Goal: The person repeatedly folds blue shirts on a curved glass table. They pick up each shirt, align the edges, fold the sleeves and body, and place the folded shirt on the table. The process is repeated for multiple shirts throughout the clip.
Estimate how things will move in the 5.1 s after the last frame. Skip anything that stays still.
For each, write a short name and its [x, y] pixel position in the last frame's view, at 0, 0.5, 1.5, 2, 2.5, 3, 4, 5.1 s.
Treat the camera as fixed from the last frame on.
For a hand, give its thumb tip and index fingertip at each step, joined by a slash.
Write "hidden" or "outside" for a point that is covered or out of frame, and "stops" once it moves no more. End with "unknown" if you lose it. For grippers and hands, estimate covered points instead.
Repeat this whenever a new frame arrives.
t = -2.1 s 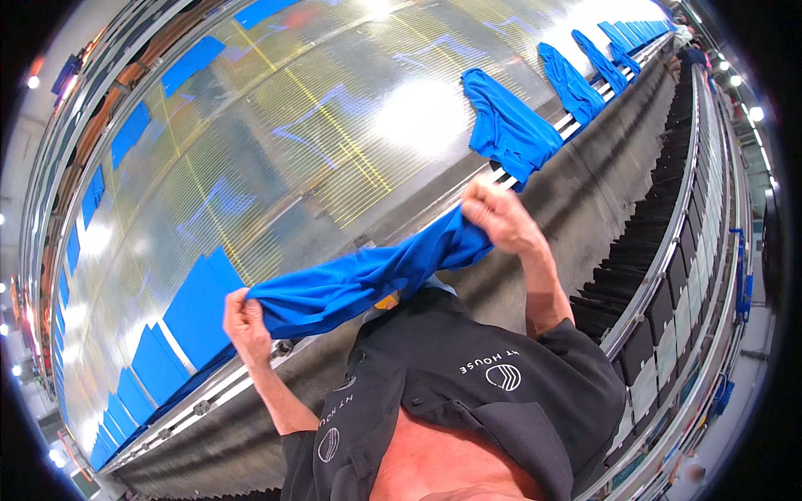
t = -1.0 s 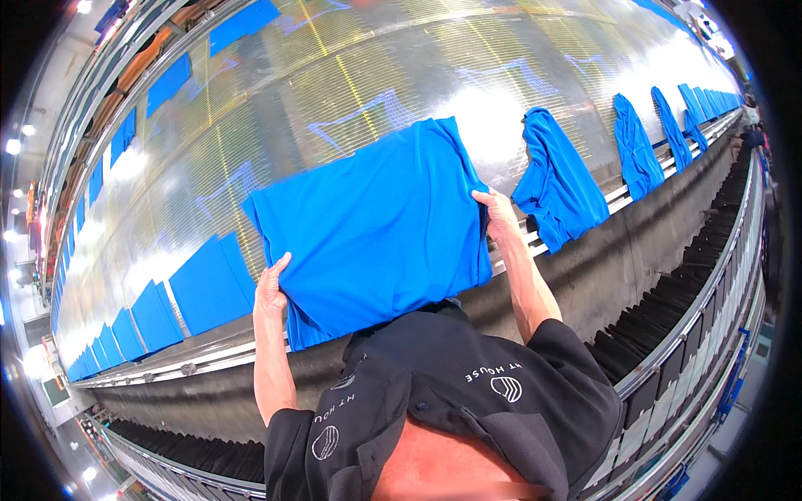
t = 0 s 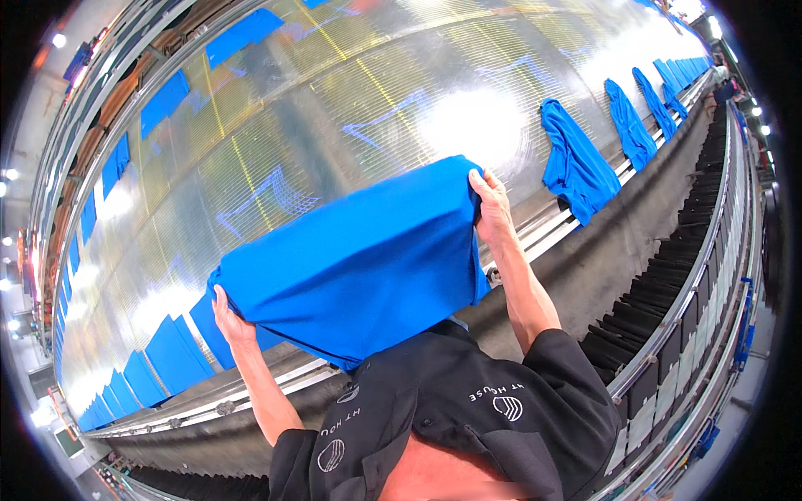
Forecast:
left hand: [215, 287]/[220, 277] [243, 302]/[248, 297] [244, 328]/[252, 322] [246, 331]/[254, 325] [250, 332]/[256, 327] [257, 331]/[252, 332] [414, 196]/[392, 166] [432, 229]/[426, 195]
right hand: [472, 171]/[466, 173] [443, 211]/[440, 214] [452, 241]/[457, 248] [453, 245]/[461, 251] stops

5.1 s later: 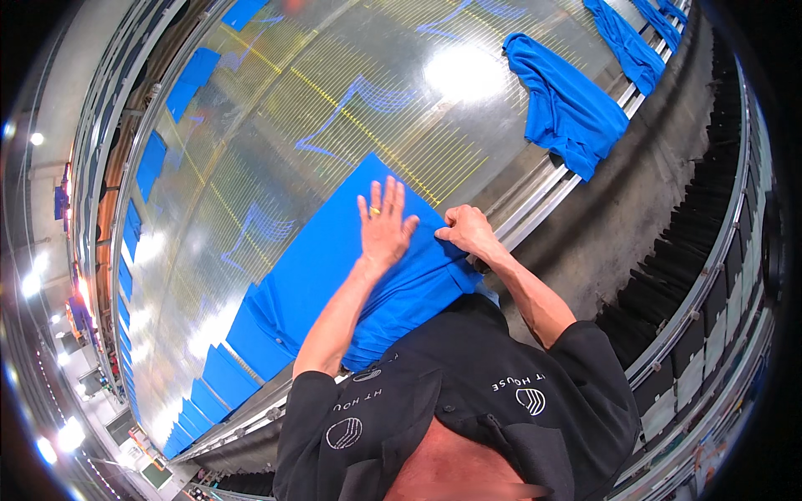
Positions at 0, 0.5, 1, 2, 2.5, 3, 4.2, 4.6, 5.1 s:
blue shirt: [357, 269] [358, 267] [361, 262] [355, 257] [350, 288] [344, 264] [337, 264] [347, 255] [352, 246]
left hand: [415, 218]/[399, 185] [417, 209]/[399, 177] [382, 192]/[358, 166] [377, 357]/[366, 352] [324, 362]/[326, 354] [327, 339]/[318, 340] [314, 332]/[303, 335] [324, 323]/[323, 323] [371, 280]/[368, 285]
right hand: [439, 235]/[449, 230] [438, 234]/[448, 229] [453, 229]/[462, 214] [458, 285]/[454, 281] [428, 293]/[432, 266] [424, 271]/[440, 248] [273, 316]/[270, 312] [281, 285]/[279, 280] [316, 223]/[311, 218]

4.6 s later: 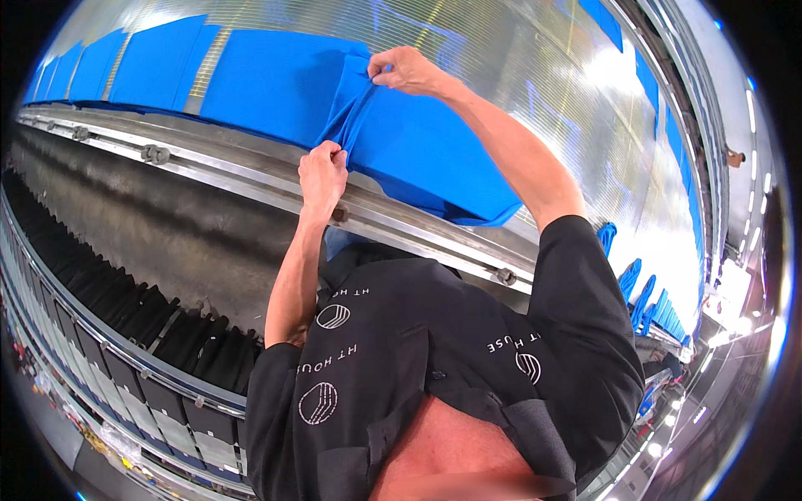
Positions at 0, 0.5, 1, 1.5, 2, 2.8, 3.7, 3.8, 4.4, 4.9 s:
blue shirt: [420, 144] [432, 145] [429, 150] [438, 149] [450, 149] [456, 150] [457, 147] [456, 147] [457, 146] [468, 152]
left hand: [343, 152]/[338, 150] [429, 186]/[422, 184] [434, 191]/[430, 185] [462, 205]/[455, 196] [474, 213]/[470, 205] [482, 226]/[478, 201] [417, 128]/[397, 92] [416, 128]/[396, 93] [404, 153]/[385, 119] [431, 167]/[416, 128]
right hand: [376, 84]/[377, 79] [456, 108]/[454, 99] [429, 89]/[436, 87] [480, 94]/[481, 97] [498, 109]/[500, 111] [487, 124]/[503, 102] [461, 171]/[480, 137] [461, 171]/[480, 137] [435, 174]/[456, 138] [447, 213]/[453, 184]

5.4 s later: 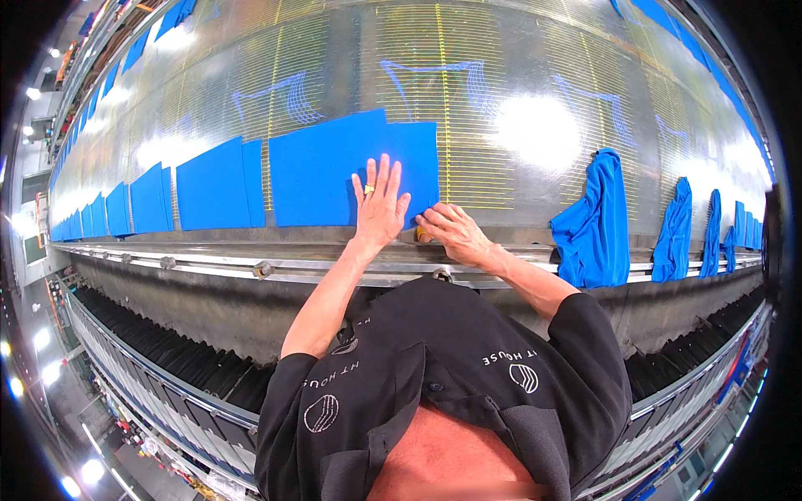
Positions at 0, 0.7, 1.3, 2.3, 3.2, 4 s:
blue shirt: [353, 173] [355, 175] [358, 179] [443, 182] stops
blue shirt: [594, 225] [594, 225] [594, 225] [638, 260] [584, 230] [605, 240]
left hand: [407, 195]/[396, 164] [436, 215]/[436, 181] [439, 213]/[434, 173] [510, 199]/[508, 197] [460, 215]/[453, 209] [473, 224]/[471, 222]
right hand: [441, 234]/[423, 221] [446, 237]/[439, 230] [517, 250]/[524, 238] [639, 253]/[632, 255] [604, 223]/[607, 222] [633, 236]/[632, 239]

